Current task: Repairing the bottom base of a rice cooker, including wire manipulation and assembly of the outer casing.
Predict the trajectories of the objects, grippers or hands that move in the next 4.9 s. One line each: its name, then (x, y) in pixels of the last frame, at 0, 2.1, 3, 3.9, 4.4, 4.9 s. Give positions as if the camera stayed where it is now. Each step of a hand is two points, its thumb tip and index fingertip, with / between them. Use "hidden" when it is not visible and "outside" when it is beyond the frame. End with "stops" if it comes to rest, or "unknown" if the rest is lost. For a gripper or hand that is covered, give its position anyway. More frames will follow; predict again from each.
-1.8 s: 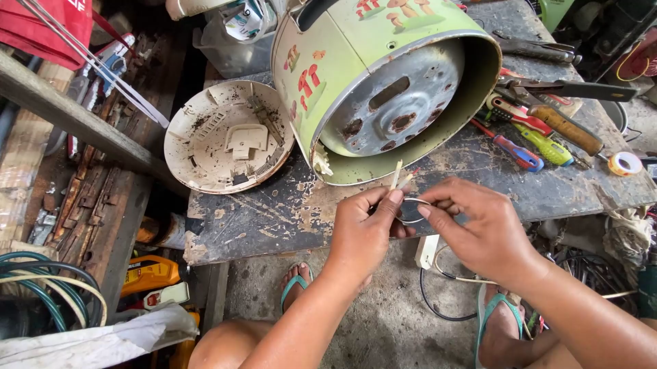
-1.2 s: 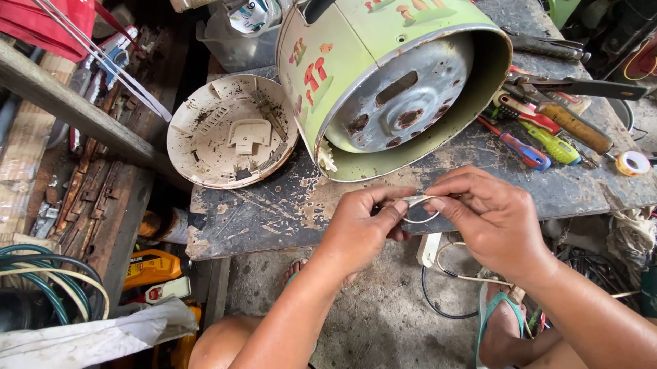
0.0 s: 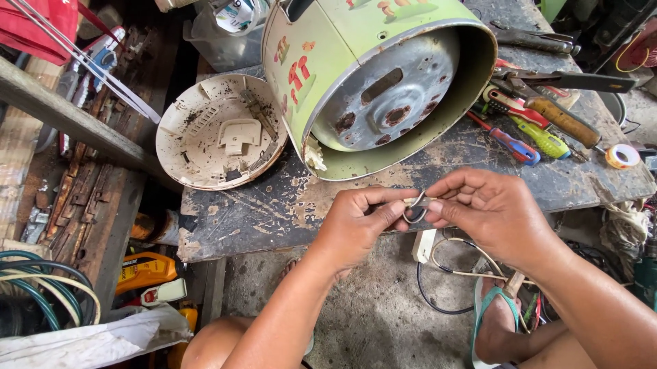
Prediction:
green mushroom-print rice cooker body: (376, 80) (376, 80) (367, 72) (394, 59) (407, 53) (423, 97)
left hand: (404, 208)/(417, 192) (380, 198)/(385, 178) (276, 154)/(268, 133) (217, 156)/(205, 144) (261, 108)/(248, 94) (291, 85)/(275, 43)
right hand: (430, 209)/(426, 197) outside (479, 60)/outside unknown

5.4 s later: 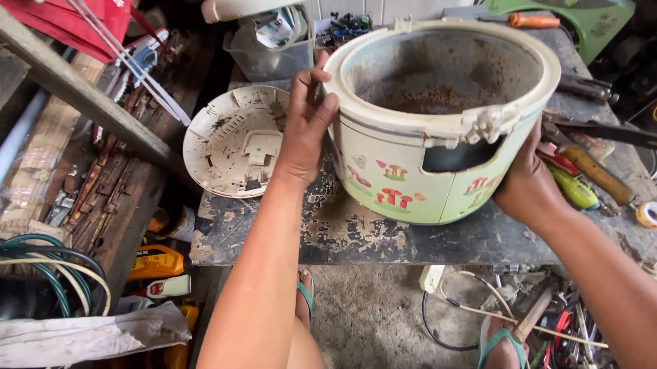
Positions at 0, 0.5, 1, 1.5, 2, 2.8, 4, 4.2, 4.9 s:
green mushroom-print rice cooker body: (439, 121) (424, 114) stops
small white plastic condensation cup: (263, 147) (263, 147) (265, 146) (266, 145) (279, 125) (431, 236) (461, 185) (465, 192) (460, 206)
left hand: (334, 97)/(327, 80) (342, 104)/(331, 74) (244, 150)/(242, 142) (257, 161)/(251, 156) (264, 151)/(259, 138) (405, 247)/(428, 233) (417, 202)/(426, 174) (411, 197)/(416, 168) (435, 186)/(435, 145)
right hand: (488, 159)/(542, 103) (476, 174)/(502, 129) (510, 200)/(554, 129) (470, 220)/(479, 165) (474, 224)/(470, 202) (423, 273)/(442, 199) (434, 202)/(498, 162) (439, 211)/(501, 169) (443, 225)/(488, 181)

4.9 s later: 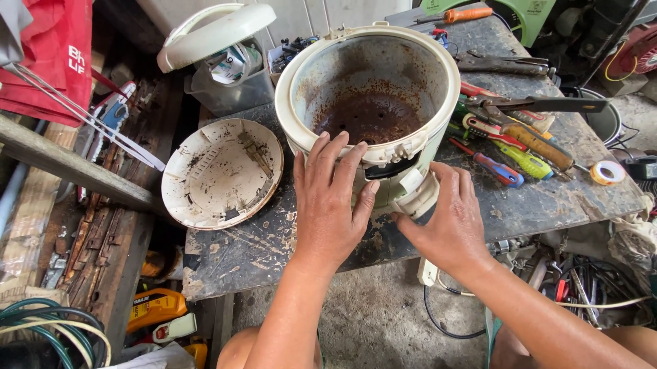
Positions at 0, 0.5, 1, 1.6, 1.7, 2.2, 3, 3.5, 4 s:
white rice cooker lid with handle: (216, 34) (216, 34) (216, 34) (216, 29) (203, 24) outside (325, 36) (293, 96) (343, 106)
small white plastic condensation cup: (416, 195) (440, 192) (442, 190) (438, 187) (438, 188) (442, 191) (446, 195) stops
left hand: (374, 181)/(365, 146) (379, 185)/(368, 149) (175, 62)/(197, 79) (167, 31)/(166, 38) (163, 24)/(160, 35) (157, 56)/(155, 32) (242, 161)/(234, 107) (178, 142)/(191, 99) (214, 129)/(249, 97)
right hand: (400, 215)/(431, 168) (428, 215)/(455, 167) (430, 208)/(458, 165) (427, 202)/(446, 162) (428, 202)/(446, 162) (433, 207)/(451, 165) (478, 151)/(499, 119) (408, 154)/(463, 53) (381, 83)/(409, 66)

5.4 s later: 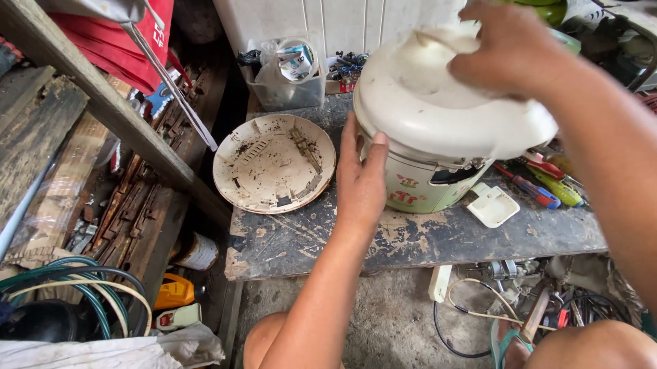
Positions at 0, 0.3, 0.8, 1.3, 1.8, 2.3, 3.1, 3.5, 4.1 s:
green mushroom-print rice cooker body: (421, 172) (420, 157) (425, 170) (424, 166) (431, 136) (430, 183) (433, 180) (432, 183) (434, 194)
white rice cooker lid with handle: (454, 94) (477, 71) (451, 93) (445, 86) (491, 51) (454, 95) (450, 92) (445, 98) (441, 105)
left hand: (382, 136)/(352, 110) (346, 129)/(338, 112) (427, 157)/(394, 126) (420, 152)/(384, 120) (377, 140)/(366, 118) (404, 146)/(398, 141) (426, 165)/(414, 151) (424, 155)/(374, 127) (446, 167)/(386, 115)
right hand: (458, 67)/(463, 13) (512, 40)/(463, 28) (488, 58)/(441, 56) (457, 61)/(446, 29) (493, 44)/(479, 7) (475, 71)/(450, 59) (467, 72)/(442, 55) (451, 77)/(430, 61) (446, 81)/(432, 71)

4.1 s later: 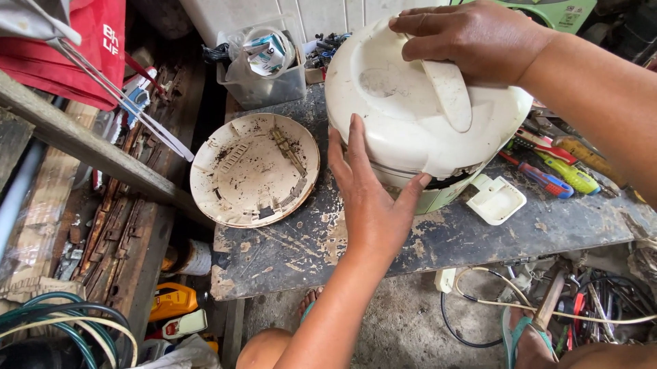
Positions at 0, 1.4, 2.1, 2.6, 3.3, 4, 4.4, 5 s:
green mushroom-print rice cooker body: (431, 187) (431, 177) (437, 173) (423, 167) (449, 144) (517, 134) (457, 145) (446, 164)
white rice cooker lid with handle: (427, 94) (438, 86) (450, 80) (435, 81) (428, 52) (396, 109) (344, 138) (337, 138)
left hand: (429, 175)/(354, 119) (413, 180)/(360, 114) (397, 132)/(340, 95) (350, 78)/(332, 73) (325, 80)/(339, 79) (347, 190)/(390, 177) (334, 197)/(322, 172) (396, 200)/(307, 151)
right hand: (431, 65)/(413, 56) (486, 172)/(501, 121) (488, 173)/(544, 97) (513, 131)/(496, 119) (550, 79)/(543, 49) (580, 35)/(562, 27) (478, 72)/(469, 52) (476, 94)/(467, 76)

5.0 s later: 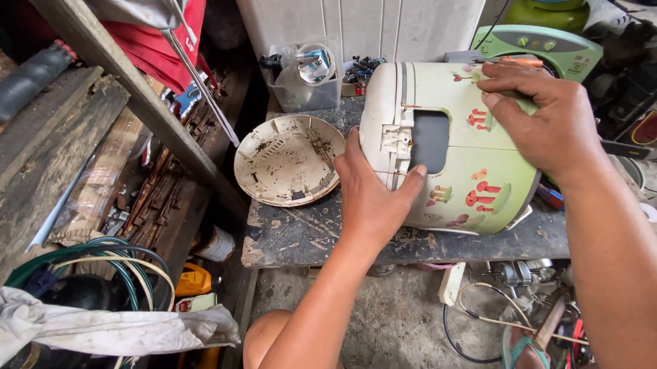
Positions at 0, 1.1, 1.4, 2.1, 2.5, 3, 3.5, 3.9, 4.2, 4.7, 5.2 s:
green mushroom-print rice cooker body: (462, 149) (454, 152) (461, 142) (447, 157) (449, 154) (448, 151) (460, 150) (461, 150) (457, 150) (457, 151) (452, 158)
white rice cooker lid with handle: (378, 123) (381, 113) (381, 104) (376, 109) (382, 105) (386, 100) (382, 102) (378, 104) (377, 101) (372, 105) (361, 117)
green and black handled pliers: hidden hidden hidden (527, 137) (527, 137) (527, 137) (534, 143) (539, 147) (544, 151) (584, 133) (587, 123)
left hand: (422, 171)/(351, 132) (392, 158)/(352, 120) (386, 154)/(359, 116) (380, 167)/(346, 122) (386, 157)/(358, 120) (387, 154)/(365, 114) (388, 160)/(362, 105) (381, 158)/(358, 108) (379, 156)/(356, 107) (378, 159)/(352, 108) (363, 178)/(347, 116)
right hand: (489, 98)/(483, 84) (443, 179)/(441, 142) (453, 158)/(452, 139) (580, 134)/(585, 118) (583, 167)/(586, 158) (559, 162)/(560, 148) (491, 162)/(506, 128) (489, 168)/(504, 124) (529, 164)/(537, 162) (598, 164)/(589, 159) (607, 167)/(588, 160)

